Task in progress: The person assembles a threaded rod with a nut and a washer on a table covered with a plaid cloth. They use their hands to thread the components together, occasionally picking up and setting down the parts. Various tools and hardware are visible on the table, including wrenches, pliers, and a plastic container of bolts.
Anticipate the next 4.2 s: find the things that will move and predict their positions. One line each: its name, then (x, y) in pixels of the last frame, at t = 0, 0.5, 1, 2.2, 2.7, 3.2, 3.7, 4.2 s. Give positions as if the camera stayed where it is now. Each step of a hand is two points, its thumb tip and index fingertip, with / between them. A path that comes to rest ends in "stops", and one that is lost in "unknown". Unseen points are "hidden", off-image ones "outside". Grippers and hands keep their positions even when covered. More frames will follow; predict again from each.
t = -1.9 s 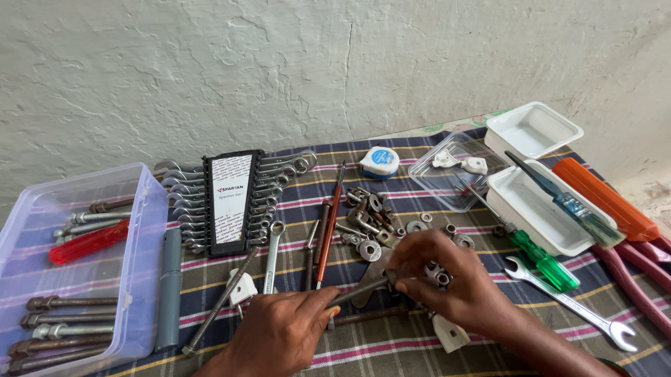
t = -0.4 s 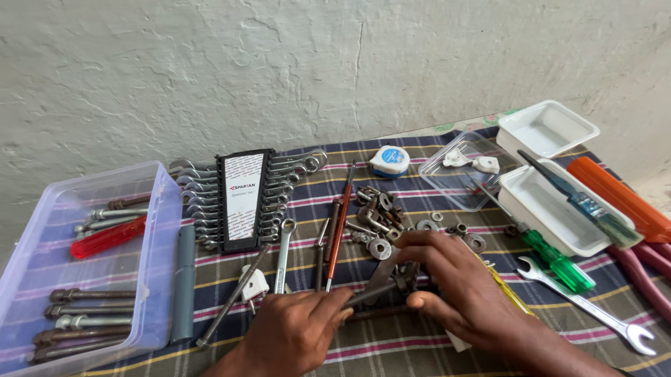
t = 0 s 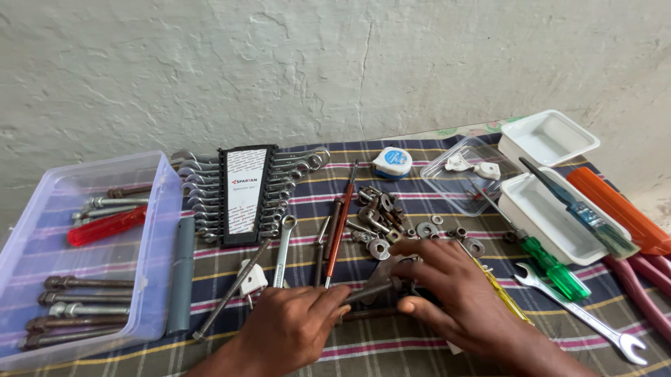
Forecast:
steel hex nut: (396, 284) (396, 285) (395, 291) (387, 284) (390, 294) (385, 289) (384, 291) (381, 296)
right hand: (400, 306)/(395, 272) (411, 300)/(405, 259) (389, 312)/(384, 282) (396, 315)/(386, 273) (394, 297)/(382, 284) (400, 303)/(390, 270) (400, 297)/(387, 265) (388, 307)/(378, 276)

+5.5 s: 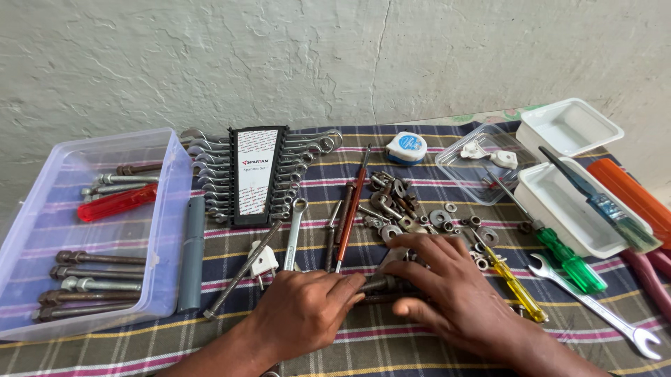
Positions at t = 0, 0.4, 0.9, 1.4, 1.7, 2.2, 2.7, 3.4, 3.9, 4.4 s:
steel hex nut: (391, 282) (389, 278) (391, 284) (386, 284) (384, 282) (381, 283) (380, 285) (372, 288) (371, 291) (365, 293)
left hand: (359, 297)/(358, 275) (358, 297)/(356, 275) (362, 298)/(362, 277) (359, 298)/(358, 277) (358, 298)/(358, 275) (357, 297)/(357, 277) (358, 300)/(356, 281) (371, 307)/(352, 258) (371, 311)/(352, 259) (366, 308)/(350, 245)
right hand: (395, 310)/(388, 268) (399, 302)/(396, 243) (391, 312)/(385, 270) (390, 319)/(385, 272) (387, 314)/(383, 269) (387, 320)/(380, 270) (391, 310)/(391, 250) (393, 303)/(391, 280) stops

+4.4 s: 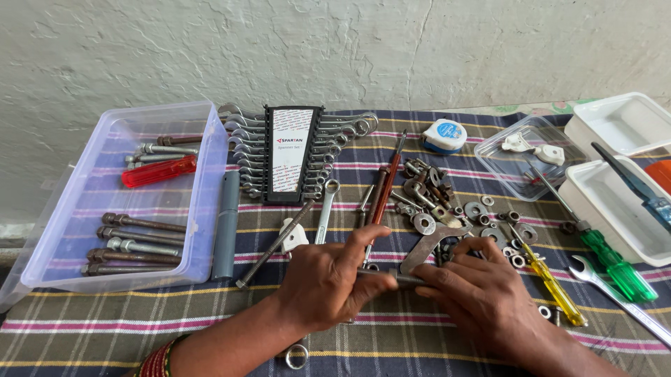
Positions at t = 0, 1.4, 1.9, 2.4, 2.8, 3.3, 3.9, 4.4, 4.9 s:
long dark steel bolt: (403, 280) (402, 281) (399, 275) (402, 273) (406, 274) (413, 258) (416, 267) (412, 261) (408, 265)
steel hex nut: (393, 278) (382, 278) (379, 273) (374, 270) (372, 270) (387, 257) (381, 266) (385, 262) (379, 262)
left hand: (393, 292)/(380, 228) (394, 291)/(381, 229) (390, 286)/(382, 225) (383, 274)/(379, 228) (372, 244)/(371, 224) (391, 270)/(386, 234) (382, 253)/(380, 228) (391, 274)/(386, 232) (385, 273)/(378, 230)
right hand: (421, 294)/(415, 268) (426, 296)/(423, 269) (429, 290)/(427, 264) (428, 290)/(428, 264) (429, 289)/(427, 263) (442, 272)/(442, 250) (440, 282)/(438, 259) (443, 274)/(439, 249) (440, 282)/(440, 259)

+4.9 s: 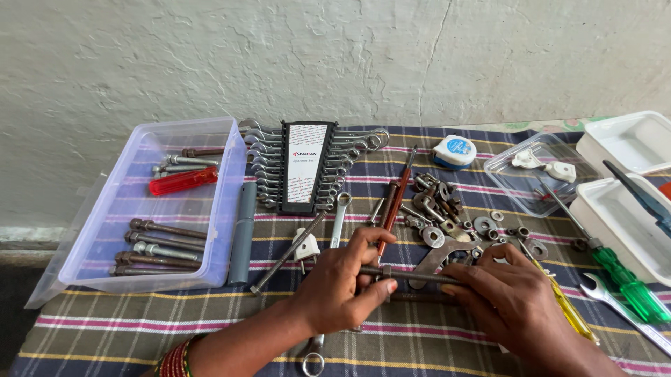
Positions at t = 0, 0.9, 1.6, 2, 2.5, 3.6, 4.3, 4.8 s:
left hand: (393, 282)/(387, 241) (390, 256)/(393, 243) (393, 278)/(392, 246) (378, 258)/(379, 243) (384, 261)/(379, 241) (392, 276)/(386, 245) (385, 258)/(380, 240) (384, 257)/(378, 241)
right hand: (446, 293)/(447, 270) (452, 296)/(450, 271) (454, 285)/(454, 267) (441, 290)/(443, 269) (450, 282)/(452, 264) (459, 276)/(462, 260) (451, 286)/(455, 267) (453, 287)/(455, 268)

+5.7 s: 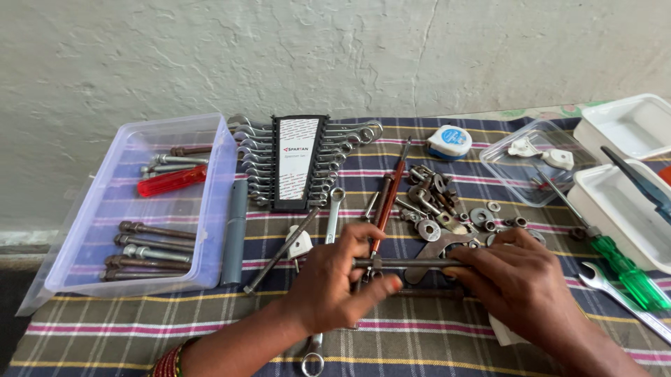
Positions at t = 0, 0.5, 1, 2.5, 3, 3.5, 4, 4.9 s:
long dark steel bolt: (413, 263) (417, 266) (487, 248) (161, 227) stops
long dark steel bolt: (352, 317) (352, 317) (352, 317) (352, 317) (352, 317) (352, 317) (367, 296) (372, 244)
left hand: (390, 271)/(376, 237) (380, 256)/(373, 235) (393, 245)/(396, 218) (261, 270)/(258, 260) (269, 301)/(260, 281) (329, 228)/(342, 207) (349, 260)/(370, 256) (360, 262)/(360, 232)
right hand: (447, 273)/(455, 256) (445, 276)/(449, 258) (508, 261)/(511, 241) (370, 146)/(369, 138) (396, 205)/(399, 198) (517, 224)/(515, 215) (503, 226)/(502, 214) (498, 194)/(483, 191)

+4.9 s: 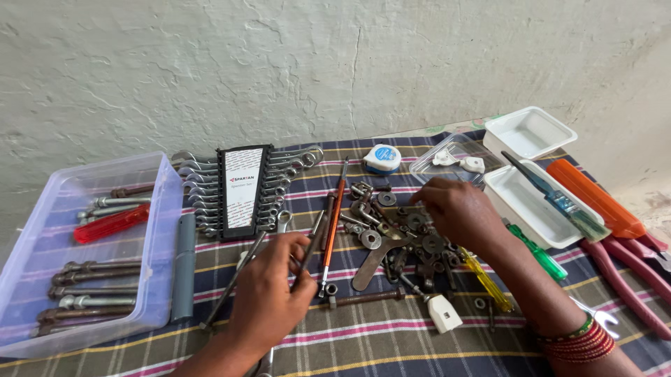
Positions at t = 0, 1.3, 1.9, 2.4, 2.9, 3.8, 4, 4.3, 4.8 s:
long dark steel bolt: (309, 253) (321, 252) (324, 253) stops
left hand: (308, 275)/(306, 247) (321, 269)/(322, 251) (322, 271)/(322, 254) (328, 275)/(327, 257) (326, 275)/(325, 258) (326, 275)/(326, 260) (326, 275)/(327, 260) stops
right hand: (425, 201)/(413, 200) (371, 249)/(362, 228) (370, 254)/(361, 234) (368, 260)/(363, 235) (364, 259)/(365, 246) (371, 256)/(365, 239) (373, 250)/(369, 243) (374, 255)/(368, 239) (373, 259)/(369, 240)

